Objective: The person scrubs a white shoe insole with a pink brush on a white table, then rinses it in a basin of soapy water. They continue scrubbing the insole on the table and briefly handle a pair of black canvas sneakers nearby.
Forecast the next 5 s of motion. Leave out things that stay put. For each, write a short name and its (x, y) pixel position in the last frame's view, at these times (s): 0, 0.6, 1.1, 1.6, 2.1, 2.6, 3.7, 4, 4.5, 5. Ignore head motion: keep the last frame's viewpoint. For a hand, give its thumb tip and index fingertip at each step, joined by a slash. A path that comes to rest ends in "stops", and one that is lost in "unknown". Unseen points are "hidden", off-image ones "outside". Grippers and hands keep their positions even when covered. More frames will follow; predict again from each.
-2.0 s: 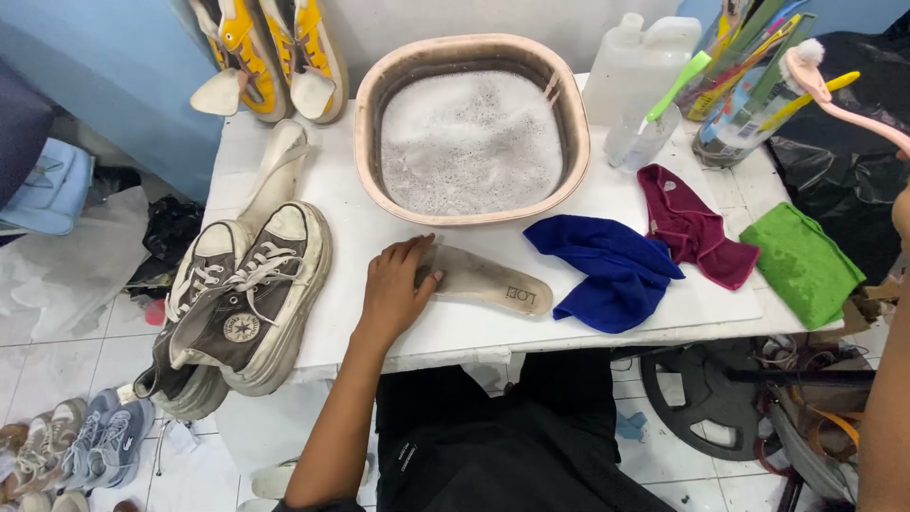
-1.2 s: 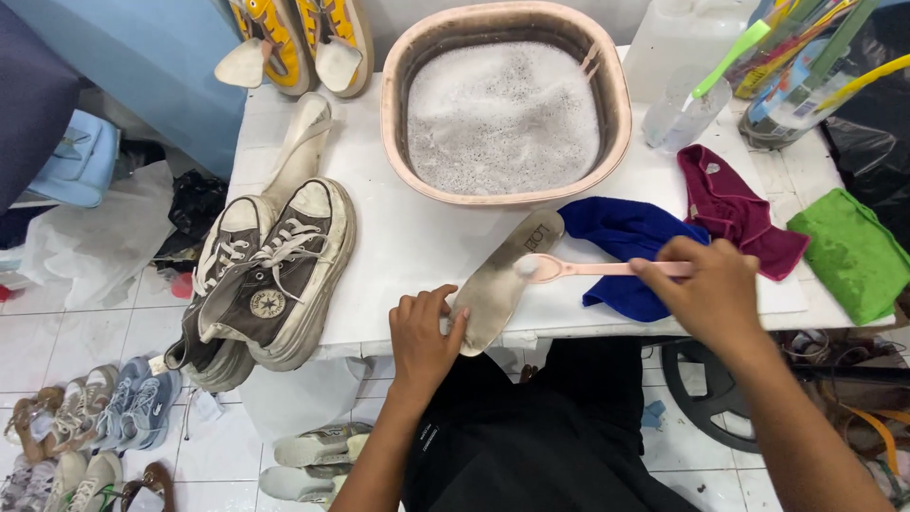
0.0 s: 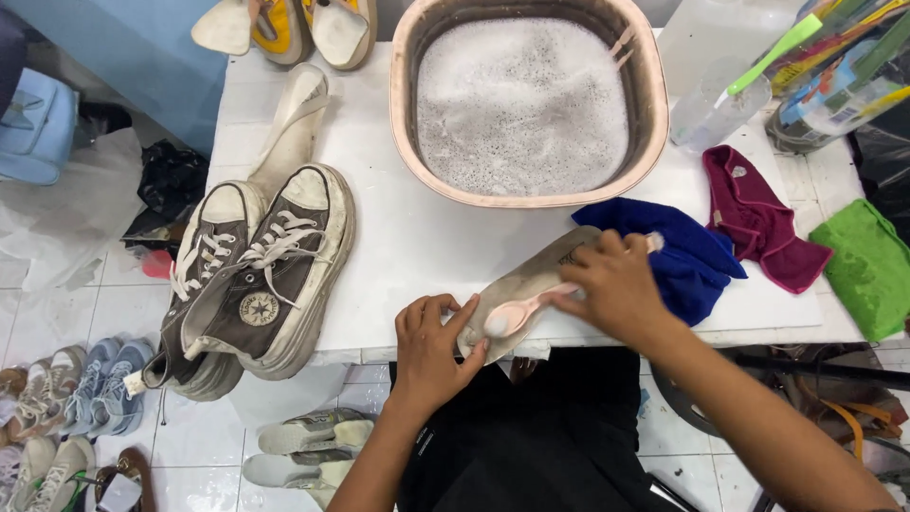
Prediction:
pink long-handled brush: (566, 289) (558, 284) (585, 259) (590, 252) (566, 272) (570, 274) (630, 238) (628, 243) (580, 287) (605, 245)
left hand: (485, 343)/(476, 300) (488, 342)/(476, 299) (506, 349)/(476, 299) (507, 351)/(475, 299) (506, 352)/(475, 298) (507, 351)/(477, 298) (507, 354)/(474, 302) (506, 352)/(471, 302) (498, 334)/(467, 302) (484, 337)/(468, 320)
right hand: (545, 294)/(568, 285) (540, 290)/(561, 279) (575, 267)/(584, 258) (583, 260)/(588, 251) (560, 285)/(558, 270) (557, 284)/(561, 280) (617, 240)/(621, 237) (613, 244)/(620, 244) (566, 283)/(574, 288) (591, 251)/(591, 245)

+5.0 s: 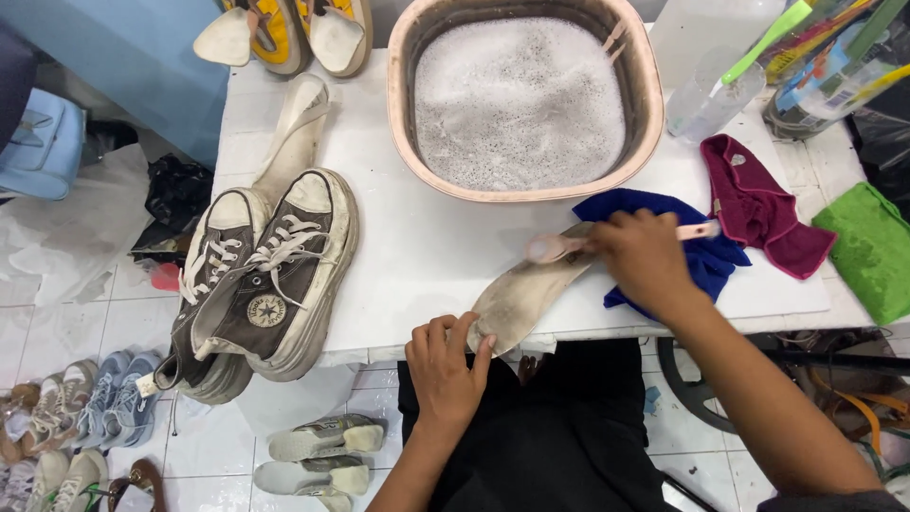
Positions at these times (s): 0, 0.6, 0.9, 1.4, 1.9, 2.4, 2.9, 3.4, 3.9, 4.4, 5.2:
dirty off-white insole with logo: (529, 289) (526, 299) (518, 300) (492, 275) (492, 277) (495, 270) (486, 281) (501, 278) (503, 286) (506, 280) (491, 282)
pink long-handled brush: (609, 240) (594, 260) (605, 244) (549, 271) (584, 244) (530, 330) (582, 262) (527, 342) (586, 283) (533, 332) (565, 277)
left hand: (490, 335)/(474, 319) (468, 334)/(477, 327) (443, 327)/(452, 322) (469, 357)/(468, 340) (467, 354)/(465, 343) (464, 353)/(459, 345) stops
right hand: (594, 246)/(594, 241) (584, 266)/(588, 267) (588, 246)/(591, 245) (533, 276)/(540, 276) (571, 247)/(572, 246) (530, 340)/(515, 335) (574, 266)/(571, 262) (525, 353)/(515, 349) (573, 284)/(575, 288) (522, 346)/(520, 339) (558, 280)/(559, 279)

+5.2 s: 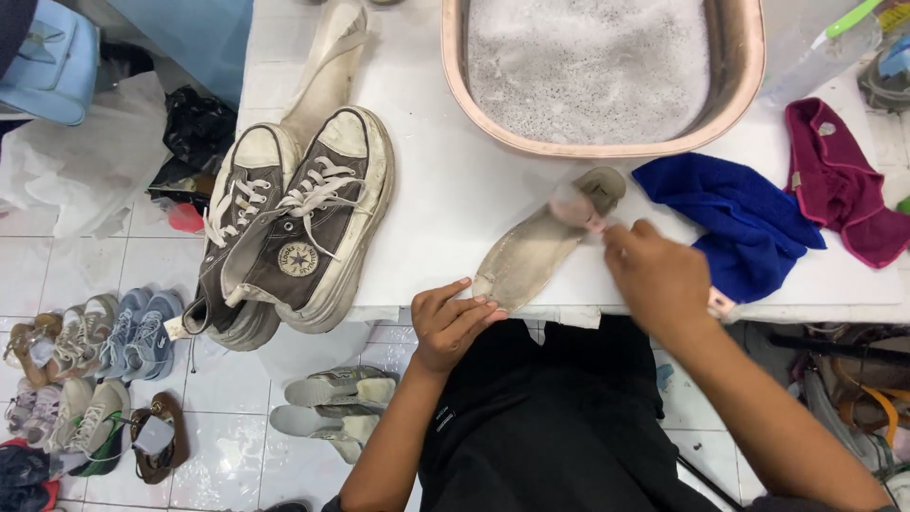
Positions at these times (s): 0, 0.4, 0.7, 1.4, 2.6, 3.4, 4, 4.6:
pink long-handled brush: (623, 245) (556, 303) (571, 275) (616, 232) (594, 260) (583, 272) (618, 249) (644, 258)
right hand: (614, 247)/(616, 246) (549, 312)/(538, 303) (563, 284)/(558, 279) (601, 234)/(603, 228) (575, 266)/(579, 264) (571, 279)/(564, 274) (605, 253)/(603, 248) (627, 262)/(631, 262)

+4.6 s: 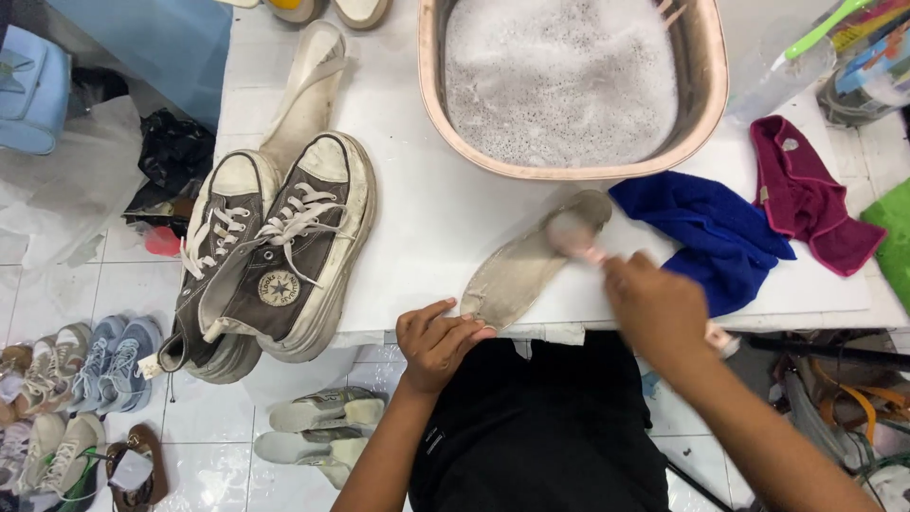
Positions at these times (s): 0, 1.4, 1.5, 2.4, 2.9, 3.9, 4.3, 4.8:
dirty off-white insole with logo: (529, 260) (533, 259) (529, 264) (534, 255) (529, 259) (557, 268) (564, 263) (562, 238)
pink long-handled brush: (626, 273) (654, 247) (603, 288) (575, 294) (592, 279) (633, 282) (572, 330) (623, 291)
left hand: (490, 328)/(481, 325) (491, 332)/(481, 328) (491, 330)/(481, 326) (491, 329)/(480, 327) (489, 331)/(480, 325) (490, 318)/(485, 317) (489, 320)/(484, 321) (513, 315)/(504, 306)
right hand: (609, 278)/(613, 277) (641, 244)/(646, 245) (594, 296)/(595, 302) (565, 300)/(552, 292) (577, 285)/(574, 279) (615, 282)/(614, 282) (556, 333)/(558, 335) (607, 290)/(608, 292)

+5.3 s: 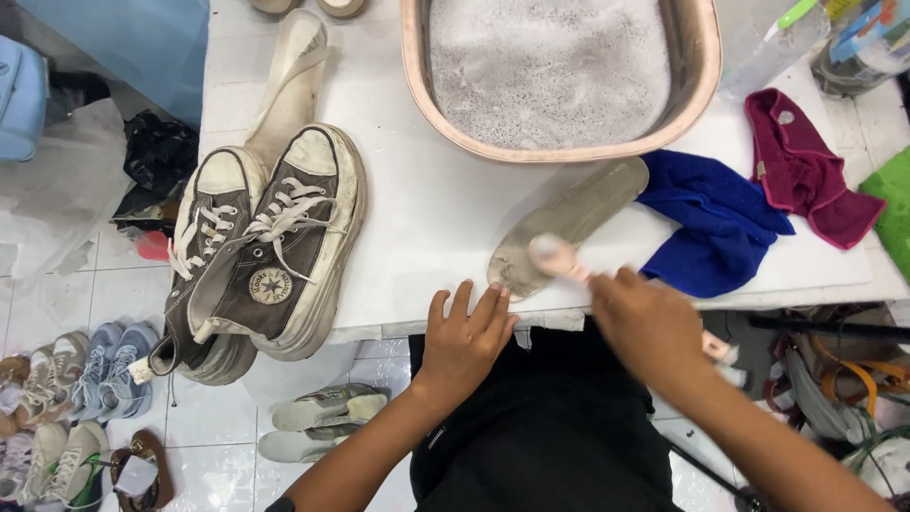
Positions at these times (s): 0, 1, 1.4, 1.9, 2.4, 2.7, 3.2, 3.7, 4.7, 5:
dirty off-white insole with logo: (564, 223) (567, 236) (578, 230) (569, 239) (548, 246) (554, 268) (548, 274) (518, 245) (556, 239) (555, 233)
pink long-handled brush: (617, 294) (666, 252) (583, 305) (637, 258) (568, 284) (580, 290) (687, 257) (665, 265) (592, 315) (585, 331)
left hand: (516, 316)/(506, 297) (516, 313)/(505, 296) (515, 305)/(508, 294) (518, 308)/(508, 294) (475, 307)/(471, 309) (483, 328)/(478, 334) (484, 326)/(479, 327) (444, 280)/(440, 290) (508, 323)/(514, 320) (507, 317)/(509, 320)
right hand: (593, 300)/(600, 301) (651, 249)/(652, 244) (574, 306)/(571, 305) (623, 256)/(617, 254) (557, 285)/(551, 283) (567, 292)/(567, 289) (667, 250)/(666, 244) (651, 263)/(647, 258) (579, 321)/(572, 314) (569, 339)/(563, 334)

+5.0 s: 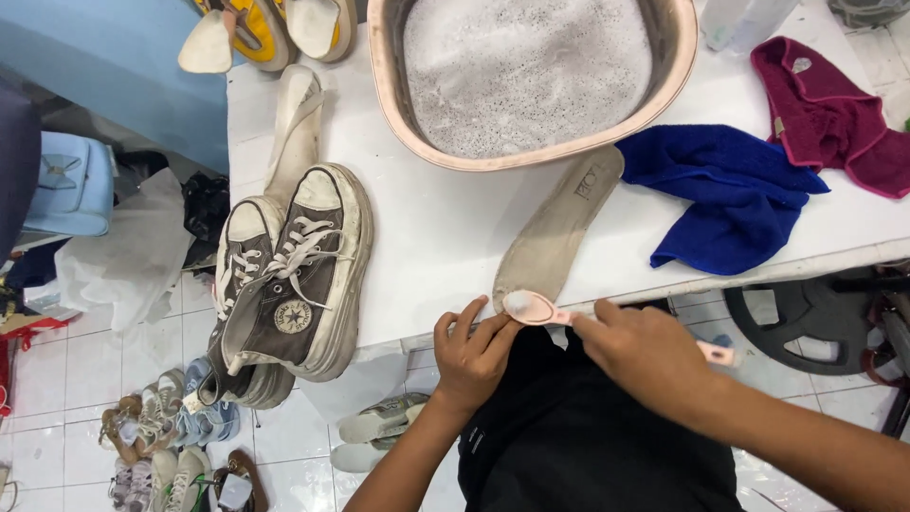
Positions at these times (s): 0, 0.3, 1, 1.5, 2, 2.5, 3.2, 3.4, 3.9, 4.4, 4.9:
pink long-handled brush: (600, 326) (618, 310) (616, 322) (614, 335) (664, 238) (635, 235) (644, 210) (617, 248) (587, 278) (765, 216) outside
right hand: (583, 335)/(579, 331) (601, 322)/(596, 312) (597, 338)/(596, 329) (600, 349)/(589, 326) (647, 245)/(655, 243) (619, 244)/(624, 238) (631, 214)/(635, 217) (599, 257)/(599, 257) (573, 290)/(567, 283) (751, 224)/(724, 208) outside

